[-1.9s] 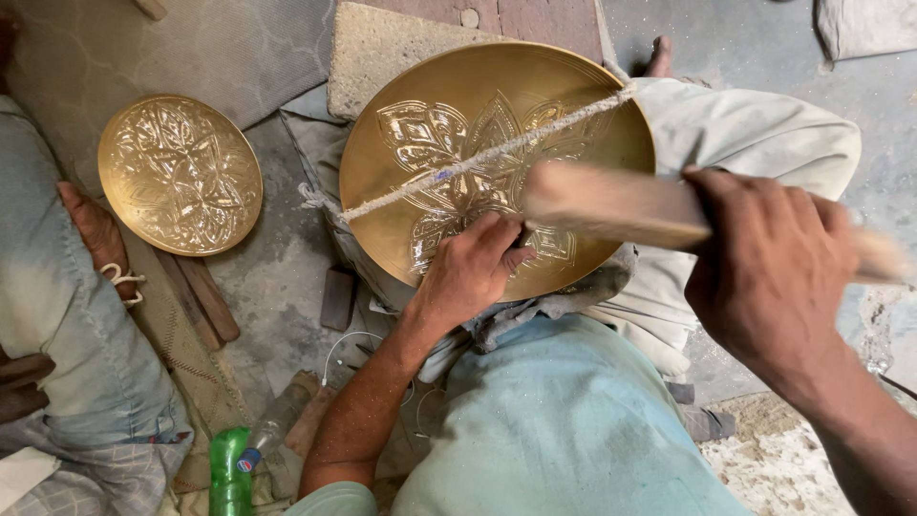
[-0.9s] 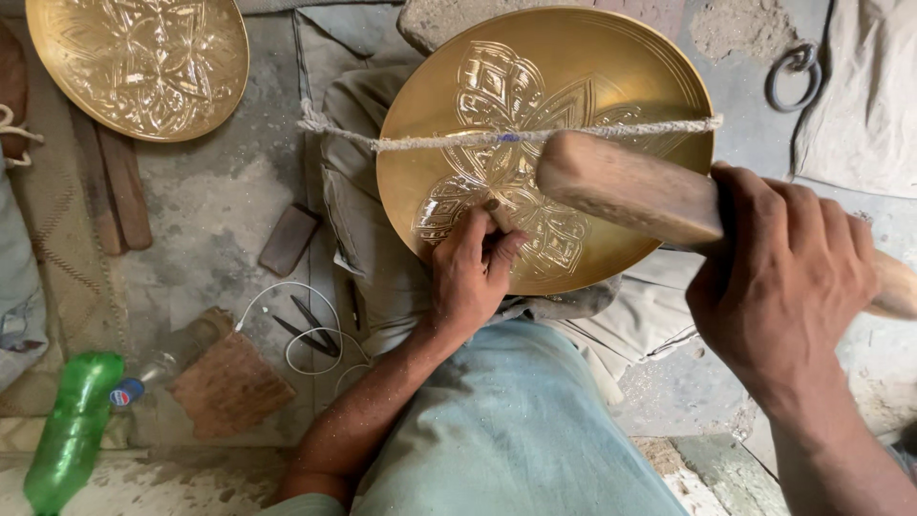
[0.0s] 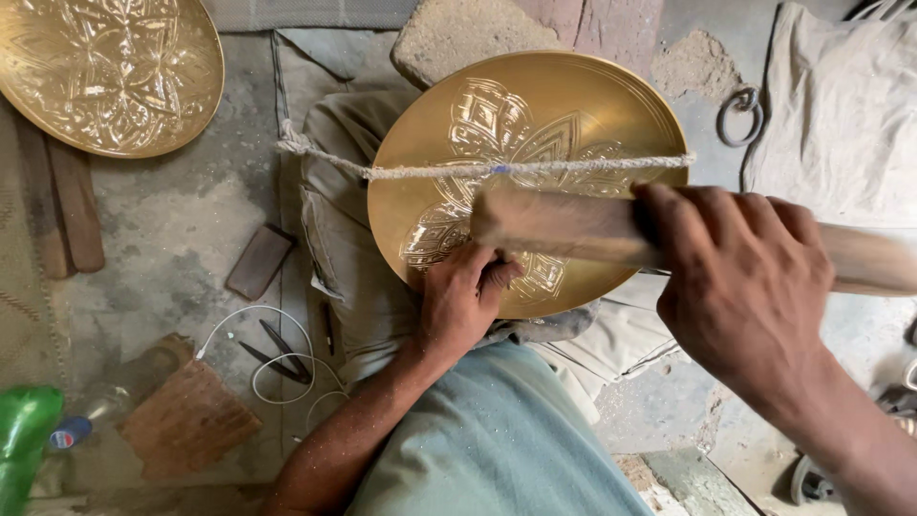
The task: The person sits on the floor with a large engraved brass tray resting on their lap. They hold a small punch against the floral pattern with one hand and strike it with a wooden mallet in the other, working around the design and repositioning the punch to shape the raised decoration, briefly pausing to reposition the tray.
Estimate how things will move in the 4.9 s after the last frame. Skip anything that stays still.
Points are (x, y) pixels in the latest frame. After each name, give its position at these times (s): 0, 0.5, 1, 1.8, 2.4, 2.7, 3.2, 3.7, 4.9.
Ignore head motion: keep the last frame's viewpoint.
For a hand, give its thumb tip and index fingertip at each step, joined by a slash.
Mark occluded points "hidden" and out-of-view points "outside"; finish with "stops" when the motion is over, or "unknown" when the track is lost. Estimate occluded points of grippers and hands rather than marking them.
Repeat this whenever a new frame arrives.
wooden mallet stick: (695, 238) (682, 234) (662, 235) (679, 344) (638, 349) (665, 352) (655, 340) (664, 314) (696, 220)
small metal punch: (500, 255) (495, 253) (492, 251) (564, 271) (563, 296) (555, 284) (540, 273) (481, 229) hidden
left hand: (522, 264)/(506, 251) (520, 267)/(501, 248) (516, 272)/(492, 261) (545, 286)/(578, 266) (538, 279)/(561, 291) (516, 274)/(558, 280) (503, 271)/(549, 270) (500, 250)/(490, 237) (497, 257)/(477, 248)
right hand: (686, 230)/(655, 184) (684, 231)/(646, 195) (662, 249)/(635, 197) (641, 363)/(672, 361) (613, 360)/(654, 343) (618, 362)/(657, 349) (622, 361)/(659, 341) (640, 351)/(673, 310) (626, 203)/(600, 166)

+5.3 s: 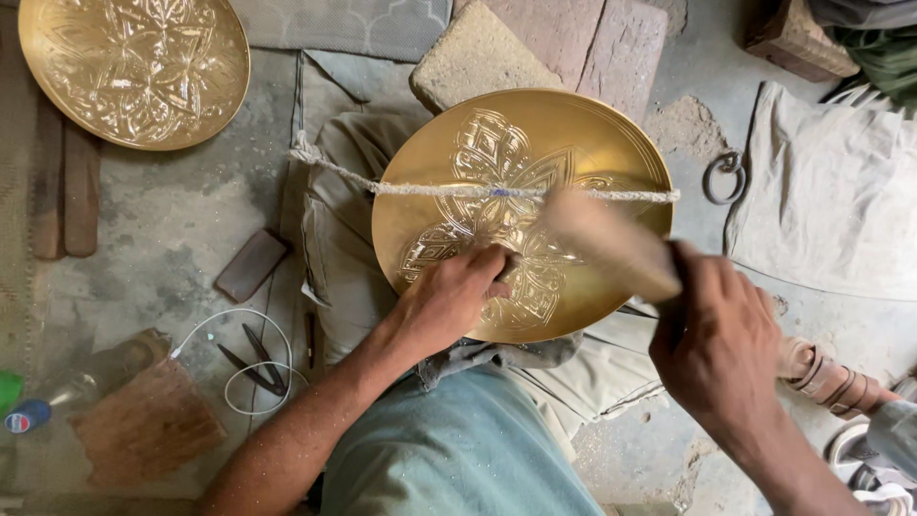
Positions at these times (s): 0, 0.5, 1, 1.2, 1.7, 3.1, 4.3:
wooden mallet stick: (666, 280) (674, 335) (690, 292) (663, 277) (635, 269) (601, 267) (696, 367)
small metal punch: (509, 262) (537, 287) (497, 260) (507, 270) hidden hidden (573, 314)
left hand: (497, 283)/(501, 266) (511, 289)/(532, 281) (500, 289)/(491, 264) (496, 286)/(504, 262) (470, 293)/(457, 287) (481, 300)/(469, 290) (542, 306)/(564, 298)
right hand: (677, 289)/(679, 235) (676, 351)/(676, 299) (688, 310)/(694, 262) (666, 290)/(667, 233) (548, 258)/(535, 211) (603, 263)/(561, 205) (665, 380)/(705, 349)

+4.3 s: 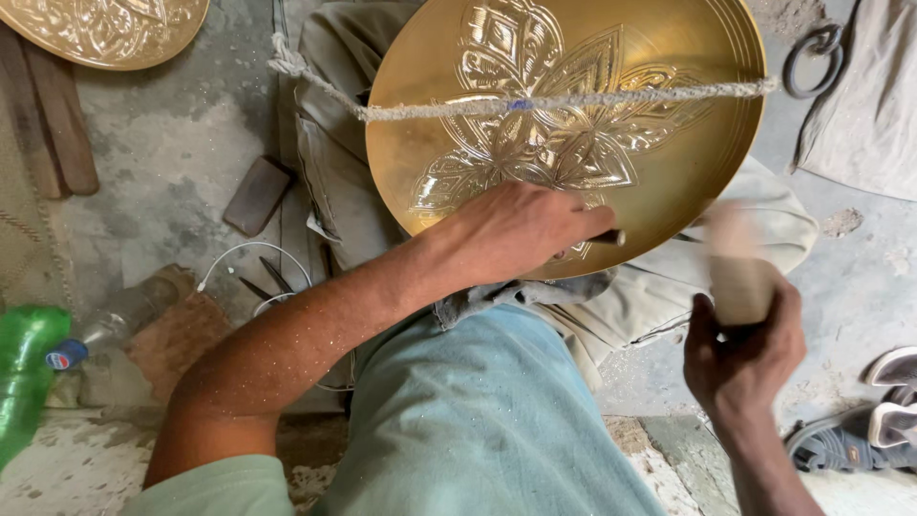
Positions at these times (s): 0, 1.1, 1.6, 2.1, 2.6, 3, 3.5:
wooden mallet stick: (741, 290) (736, 230) (678, 221) (641, 216) (579, 216) (714, 209) (751, 210)
small metal punch: (603, 235) (552, 196) hidden hidden hidden hidden (526, 205)
left hand: (568, 226)/(593, 217) (545, 218)/(542, 196) (498, 223)/(491, 220) (486, 222)/(474, 213) (489, 227)/(484, 224) (521, 220)/(502, 212) (546, 219)/(534, 197)
right hand: (703, 304)/(754, 271) (753, 248)/(741, 198) (649, 207)/(653, 168) (671, 199)/(623, 133) (585, 197)/(562, 134) (761, 231)/(742, 152) (770, 224)/(755, 169)

